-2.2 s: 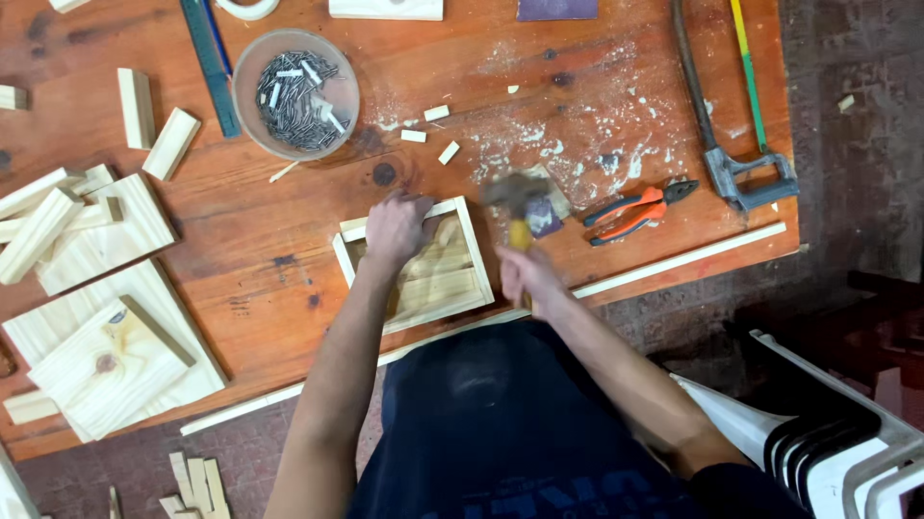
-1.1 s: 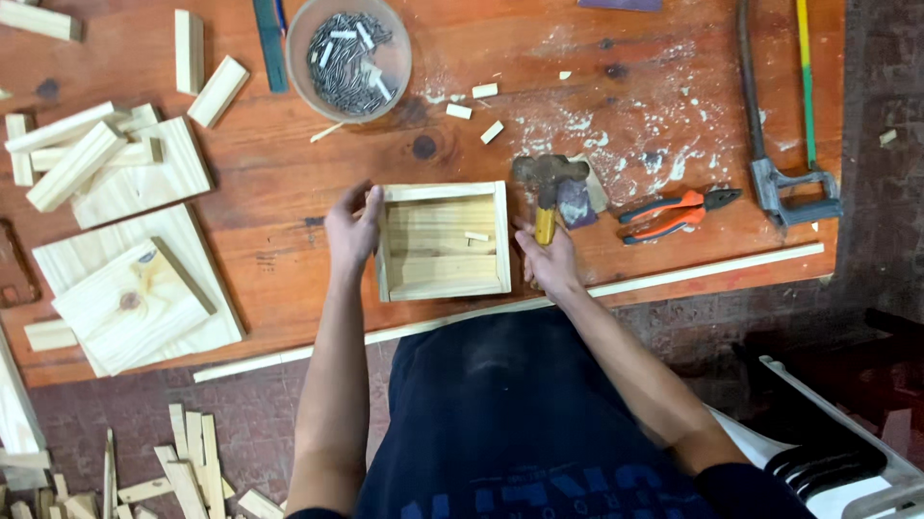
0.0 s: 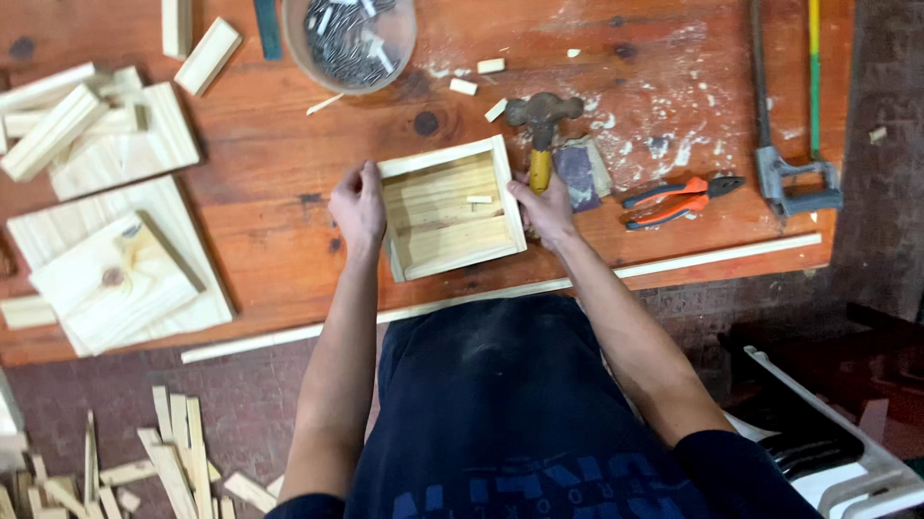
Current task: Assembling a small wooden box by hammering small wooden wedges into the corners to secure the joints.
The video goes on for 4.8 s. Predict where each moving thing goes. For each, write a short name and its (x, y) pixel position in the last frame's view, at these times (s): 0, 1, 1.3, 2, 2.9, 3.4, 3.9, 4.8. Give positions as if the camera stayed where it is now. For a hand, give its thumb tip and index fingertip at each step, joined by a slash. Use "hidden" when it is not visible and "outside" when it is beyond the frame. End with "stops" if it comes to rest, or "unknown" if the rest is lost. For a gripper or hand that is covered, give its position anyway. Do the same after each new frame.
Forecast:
hammer with yellow handle: (541, 156) (542, 157) (542, 154) (546, 157) (544, 157) (545, 161) (548, 159) (565, 150)
small wooden wedge: (479, 199) (479, 199) (479, 199) (479, 199) (479, 199) (479, 199) (495, 186) (525, 161)
left hand: (367, 169)/(367, 166) (369, 151)/(374, 161) (373, 153)/(375, 163) (507, 252)/(500, 236) (511, 252)/(498, 242) (506, 256)/(498, 244) (495, 220)/(490, 212) (509, 174)/(516, 146)

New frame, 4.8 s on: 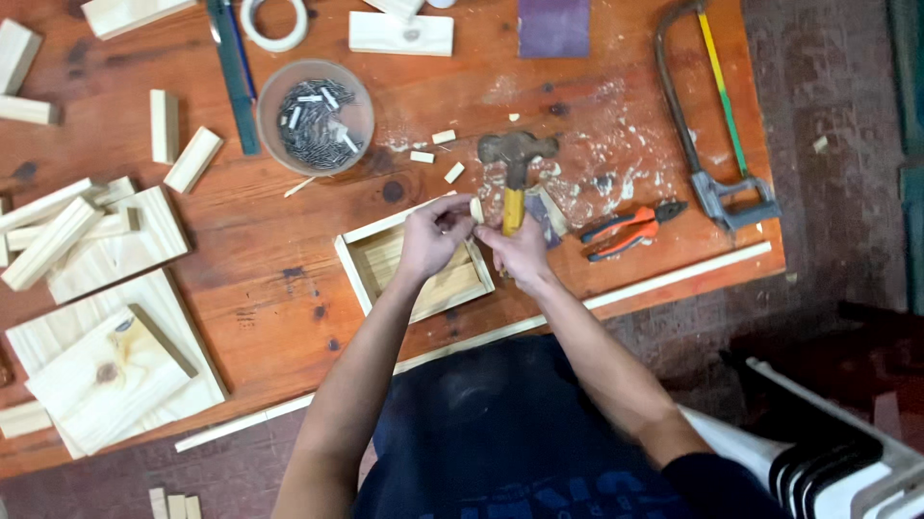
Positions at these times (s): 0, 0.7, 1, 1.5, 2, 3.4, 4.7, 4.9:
hammer with yellow handle: (514, 196) (506, 182) (491, 180) (491, 180) (494, 180) (513, 221) (508, 232) (508, 233)
small wooden wedge: (476, 211) (463, 204) (458, 203) stops
left hand: (469, 223)/(471, 198) (464, 209)/(461, 194) (455, 218)/(455, 191) (453, 219)/(451, 190) (457, 221)/(453, 186) (460, 219)/(450, 193) stops
right hand: (478, 229)/(496, 223) (470, 219)/(489, 210) (468, 217)/(480, 206) (465, 215)/(484, 206) (471, 211)/(485, 205) (501, 243)/(516, 250) (495, 249)/(511, 251) (483, 262)/(509, 260)

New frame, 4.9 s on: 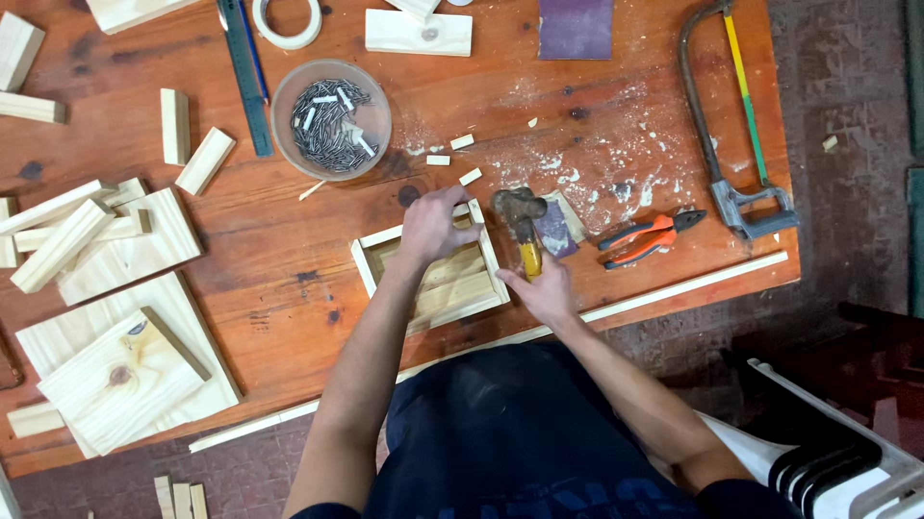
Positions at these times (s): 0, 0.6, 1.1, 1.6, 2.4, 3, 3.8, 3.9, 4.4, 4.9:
hammer with yellow handle: (527, 247) (504, 254) (466, 298) (435, 323) (439, 320) (435, 323) (426, 331) stops
small open wooden box: (430, 270) (417, 289) (374, 333) (349, 344) stops
small wooden wedge: (475, 212) (454, 227) (411, 274) (397, 290) stops
left hand: (480, 233)/(467, 205) (458, 243)/(444, 222) (417, 293)/(402, 270) (399, 309)/(395, 279) stops
right hand: (501, 275)/(527, 273) (476, 279)/(495, 274) (435, 323)/(457, 315) (407, 348)/(433, 342) (411, 346)/(435, 340) (403, 351)/(430, 342) (421, 349)/(442, 345) (422, 347)/(444, 345) (419, 349)/(442, 344) (417, 353)/(440, 342)

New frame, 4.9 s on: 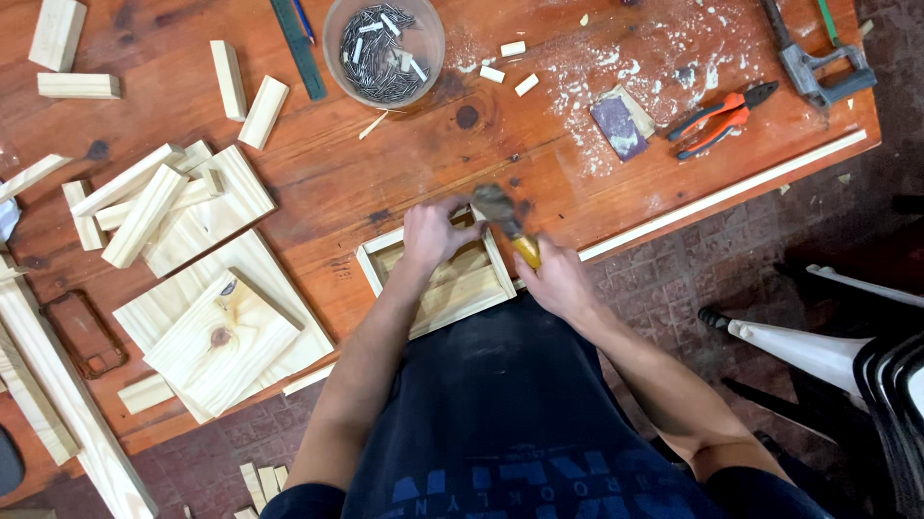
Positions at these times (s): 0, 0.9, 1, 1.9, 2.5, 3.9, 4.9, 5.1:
hammer with yellow handle: (518, 241) (528, 239) (529, 248) (520, 250) (521, 255) (523, 242) (516, 249) (539, 258)
right hand: (514, 259)/(531, 248) (523, 255)/(540, 251) (522, 263)/(537, 258) (518, 264)/(534, 238) (517, 271)/(539, 266) (527, 261)/(541, 233) (516, 263)/(533, 257) (522, 262)/(530, 261)

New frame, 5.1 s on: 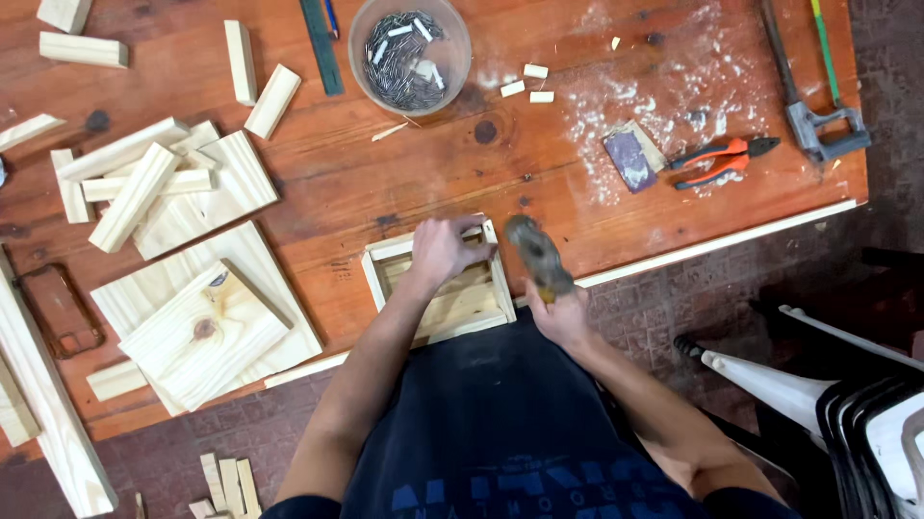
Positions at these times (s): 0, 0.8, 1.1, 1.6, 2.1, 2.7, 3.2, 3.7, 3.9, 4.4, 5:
hammer with yellow handle: (544, 281) (548, 207) stops
small wooden wedge: (489, 232) (486, 233) (486, 233) (487, 233) (484, 235) (485, 233) (481, 227) (481, 229) (485, 233) (482, 232) (470, 238)
left hand: (491, 250)/(482, 221) (490, 234)/(487, 225) (487, 241)/(483, 226) (491, 250)/(485, 224) (486, 251)/(481, 225) (492, 248)/(484, 222) (489, 245)/(485, 223) (490, 247)/(483, 224) (491, 251)/(483, 218) (461, 240)/(458, 234) (467, 235)/(457, 230)
right hand: (528, 284)/(536, 283) (542, 224)/(560, 217) (540, 223)/(555, 214) (485, 231)/(483, 225) (481, 227)/(481, 225) (491, 230)/(487, 225) (486, 225)/(484, 220) (487, 225)/(483, 222) (489, 229)/(488, 216) (484, 246)/(488, 221) (526, 220)/(553, 202)

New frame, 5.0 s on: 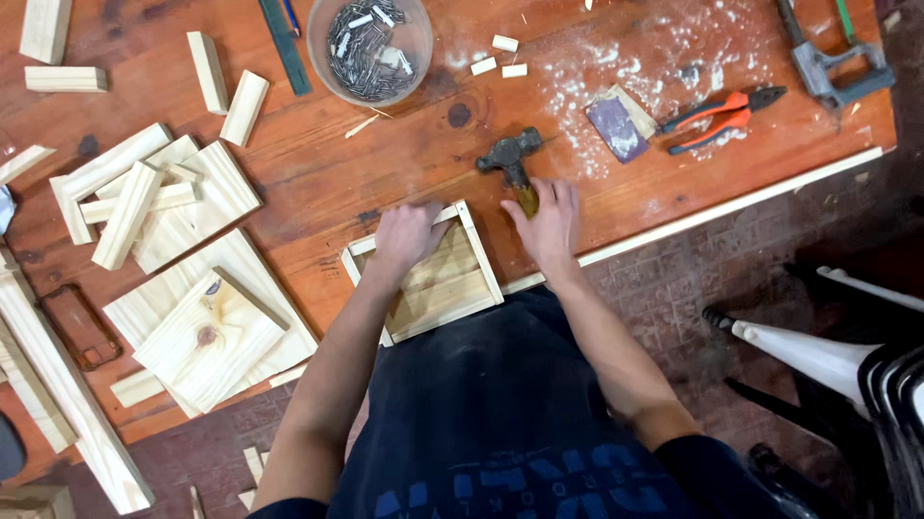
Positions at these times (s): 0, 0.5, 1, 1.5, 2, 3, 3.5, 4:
hammer with yellow handle: (523, 187) (533, 214) (521, 232) (540, 216) (483, 188) (492, 188) (492, 175) (534, 197)
left hand: (445, 224)/(437, 219) (439, 230)/(430, 222) (424, 230)/(420, 231) (434, 231)/(432, 213) (350, 254)/(339, 249) (348, 235)/(341, 226) (367, 236)/(327, 215) (443, 241)/(449, 235)
right hand: (506, 202)/(532, 181) (506, 233)/(517, 238) (507, 259)/(516, 256) (513, 239)/(526, 241) (463, 219)/(470, 210) (466, 215)/(476, 206) (472, 203)/(481, 194) (527, 216)/(540, 203)

